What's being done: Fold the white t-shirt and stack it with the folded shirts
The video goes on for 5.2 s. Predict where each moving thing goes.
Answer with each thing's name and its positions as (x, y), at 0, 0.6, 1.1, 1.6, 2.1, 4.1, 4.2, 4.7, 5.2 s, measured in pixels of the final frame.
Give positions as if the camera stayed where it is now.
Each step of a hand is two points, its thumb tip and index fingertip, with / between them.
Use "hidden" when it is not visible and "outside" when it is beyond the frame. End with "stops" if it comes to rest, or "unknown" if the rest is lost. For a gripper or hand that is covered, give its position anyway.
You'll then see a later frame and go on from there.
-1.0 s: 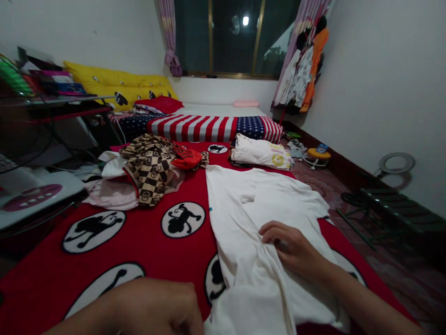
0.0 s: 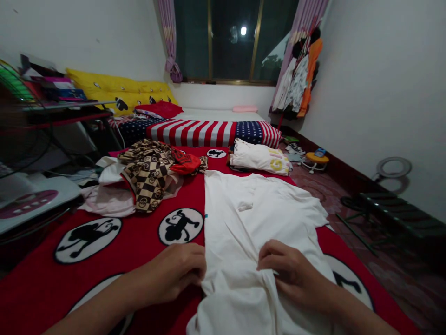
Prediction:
white t-shirt with blue Popeye print: (259, 238) (264, 234) (264, 230) (245, 246) (244, 254) (255, 255) (254, 255) (249, 243) (246, 225)
left hand: (193, 277)/(197, 284) (249, 223)/(248, 203) (250, 222)/(248, 202) (229, 191)/(223, 180) (229, 200)/(222, 178) (227, 201)/(221, 181) (227, 200)/(221, 182) (226, 199)/(217, 179) (225, 200)/(220, 181)
right hand: (274, 276)/(259, 275) (299, 229)/(291, 218) (313, 191)/(317, 196) (241, 188)/(240, 176) (312, 310)/(300, 278) outside/(350, 328) (336, 322)/(328, 314) (287, 233)/(288, 240) (263, 171)/(263, 174)

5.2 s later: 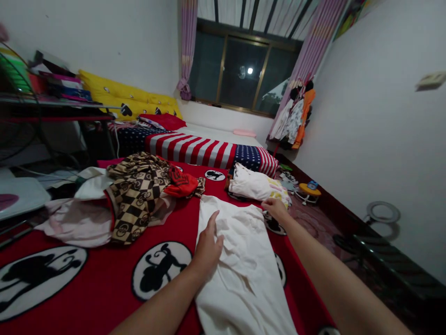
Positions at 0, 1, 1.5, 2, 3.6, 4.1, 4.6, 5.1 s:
white t-shirt with blue Popeye print: (240, 270) (240, 270) (246, 273) (248, 285) (227, 278) (222, 266) (218, 282) (215, 267)
left hand: (221, 236)/(217, 211) (216, 227)/(222, 216) (198, 220)/(197, 206) (202, 305)/(206, 300) (192, 229)/(192, 227) (173, 301)/(174, 250) (173, 271)/(170, 248) (199, 211)/(198, 198)
right hand: (263, 204)/(263, 207) (248, 202)/(250, 203) (263, 224)/(263, 218) (315, 325)/(298, 295) unknown

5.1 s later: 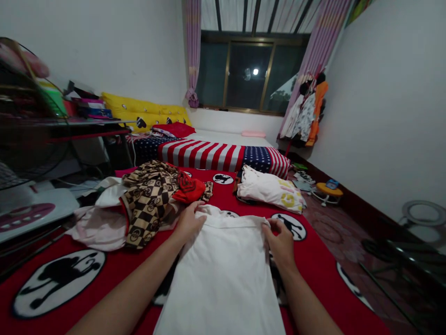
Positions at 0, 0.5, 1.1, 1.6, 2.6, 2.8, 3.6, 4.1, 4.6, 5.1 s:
white t-shirt with blue Popeye print: (223, 274) (227, 277) (223, 279) (224, 275) (228, 278) (228, 270) (231, 264) (228, 260) (232, 282) (233, 280)
left hand: (206, 217)/(205, 203) (242, 231)/(243, 222) (236, 218)/(233, 214) (203, 208)/(200, 210) (199, 216)/(199, 213) (203, 206)/(203, 203) (197, 236)/(196, 211) (184, 287)/(190, 241) (226, 265)/(229, 236) (233, 270)/(227, 238)
right hand: (263, 224)/(264, 224) (262, 222)/(264, 221) (244, 225)/(243, 219) (257, 226)/(262, 218) (253, 229)/(256, 225) (256, 221)/(259, 214) (190, 324)/(180, 328) (199, 291)/(195, 289) (239, 239)/(240, 223) (237, 238)/(242, 219)

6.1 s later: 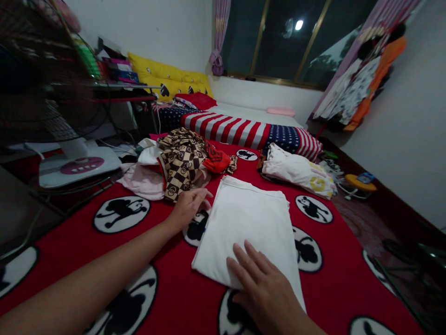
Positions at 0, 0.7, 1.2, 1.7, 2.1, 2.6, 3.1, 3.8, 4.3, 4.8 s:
white t-shirt with blue Popeye print: (249, 233) (260, 240) (270, 247) (270, 247) (270, 247) (270, 247) (271, 245) (270, 246) stops
left hand: (209, 194)/(214, 204) (188, 182)/(197, 185) (196, 187)/(200, 186) (271, 224)/(270, 204) (264, 224)/(261, 204) (262, 223)/(260, 206) (238, 276)/(226, 271) (226, 266)/(228, 253) (224, 180)/(225, 179) (222, 182)/(226, 181)

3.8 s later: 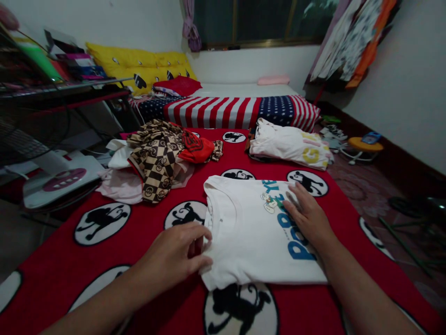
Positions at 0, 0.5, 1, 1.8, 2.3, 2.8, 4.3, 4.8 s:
white t-shirt with blue Popeye print: (258, 231) (259, 233) (260, 232) (309, 82) (294, 141) stops
brown checkered and red garment: (164, 154) (164, 154) (164, 154) (164, 154) (164, 154) (164, 154) hidden (268, 205)
left hand: (209, 260)/(211, 246) (206, 169)/(208, 167) (204, 172)/(209, 170) (203, 172)/(208, 170) (203, 173)/(209, 171) (203, 174)/(209, 172) (254, 206)/(259, 182) (220, 213)/(223, 206)
right hand: (286, 200)/(288, 187) (298, 202)/(307, 208) (296, 213)/(300, 204) (341, 37)/(350, 31) (284, 170)/(288, 165) (236, 211)/(232, 209) unknown

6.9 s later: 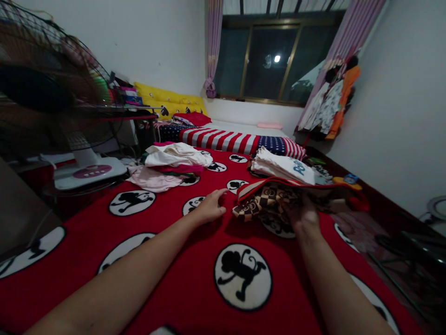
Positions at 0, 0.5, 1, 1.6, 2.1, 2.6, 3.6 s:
brown checkered and red garment: (286, 197) (282, 199) (241, 192) (240, 197) (276, 219) (246, 205) (260, 211)
left hand: (225, 206)/(231, 190) (241, 209)/(241, 212) unknown
right hand: (299, 188)/(292, 185) (300, 187)/(290, 182) (298, 190)/(301, 187) (267, 213)/(265, 197) unknown

